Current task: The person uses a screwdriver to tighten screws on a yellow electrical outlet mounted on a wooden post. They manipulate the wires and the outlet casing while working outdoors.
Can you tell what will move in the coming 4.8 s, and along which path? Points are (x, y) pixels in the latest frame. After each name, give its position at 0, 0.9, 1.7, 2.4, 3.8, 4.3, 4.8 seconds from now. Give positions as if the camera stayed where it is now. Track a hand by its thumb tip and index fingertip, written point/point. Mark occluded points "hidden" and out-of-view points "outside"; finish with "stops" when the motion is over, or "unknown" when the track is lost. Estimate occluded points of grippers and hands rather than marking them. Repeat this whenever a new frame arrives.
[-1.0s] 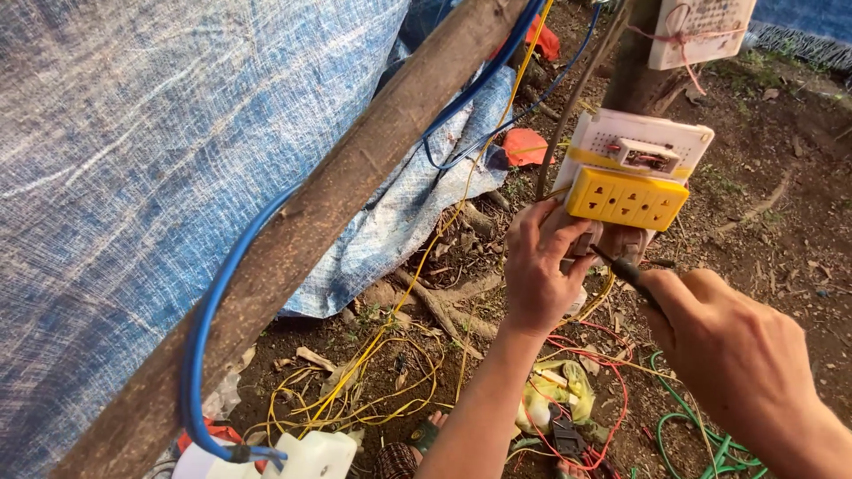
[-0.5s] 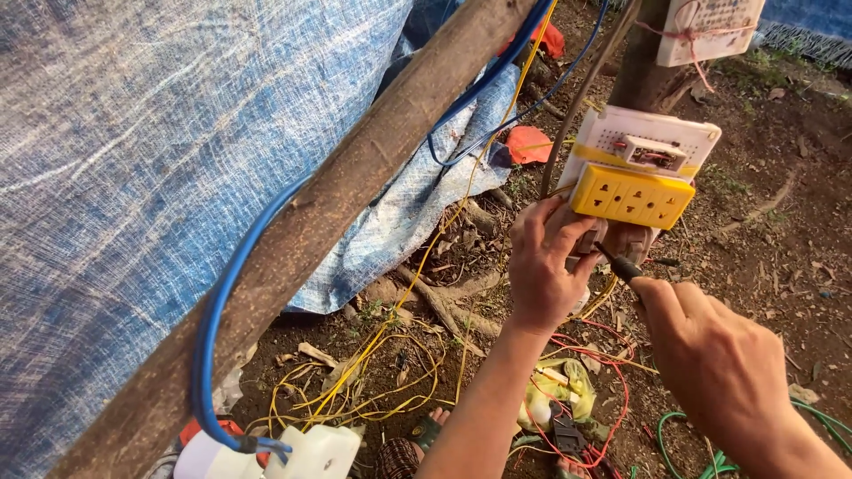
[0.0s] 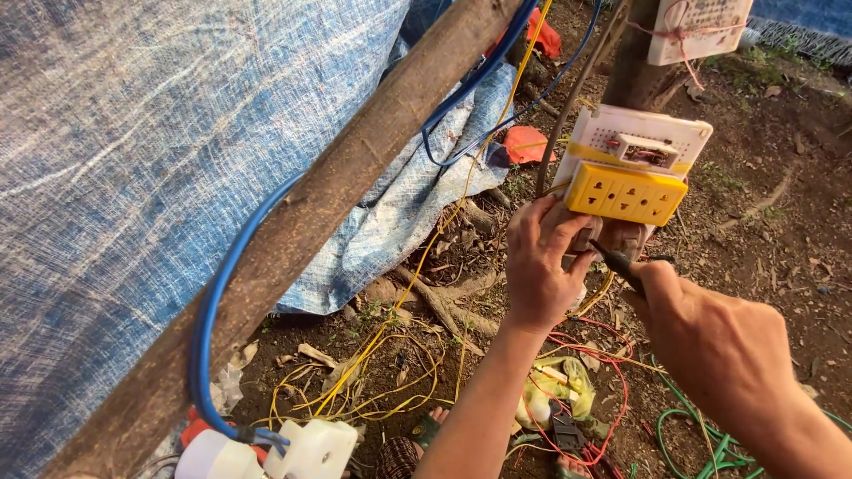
dark-handled screwdriver: (623, 267) (645, 287) (624, 286) (636, 287) hidden hidden (579, 392)
left hand: (596, 252)/(580, 212) (638, 278)/(636, 256) (609, 266)/(621, 246) (613, 266)/(624, 242) (582, 239)/(575, 234) (569, 261)/(562, 257) (567, 371)/(567, 348)
right hand: (628, 298)/(663, 292) (632, 304)/(653, 279) (630, 306)/(627, 286) (625, 305)/(649, 284) (578, 440)/(570, 436) (548, 416)/(547, 421) (564, 382)/(570, 382)

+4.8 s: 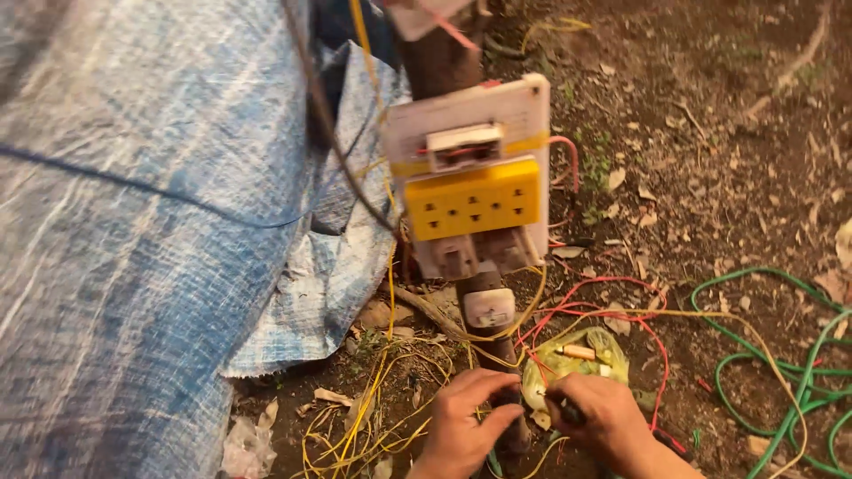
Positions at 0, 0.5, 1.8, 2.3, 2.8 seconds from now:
dark-handled screwdriver: (567, 407) (571, 443) (677, 390) (673, 396) (671, 404)
left hand: (521, 407)/(518, 377) (442, 357)/(442, 354) (504, 468)/(509, 475) (510, 473)/(519, 472) (513, 475)/(518, 471)
right hand: (549, 398)/(553, 398) (530, 438)/(533, 416) (629, 381)/(632, 373) (629, 386)/(627, 377) (627, 393)/(625, 384)

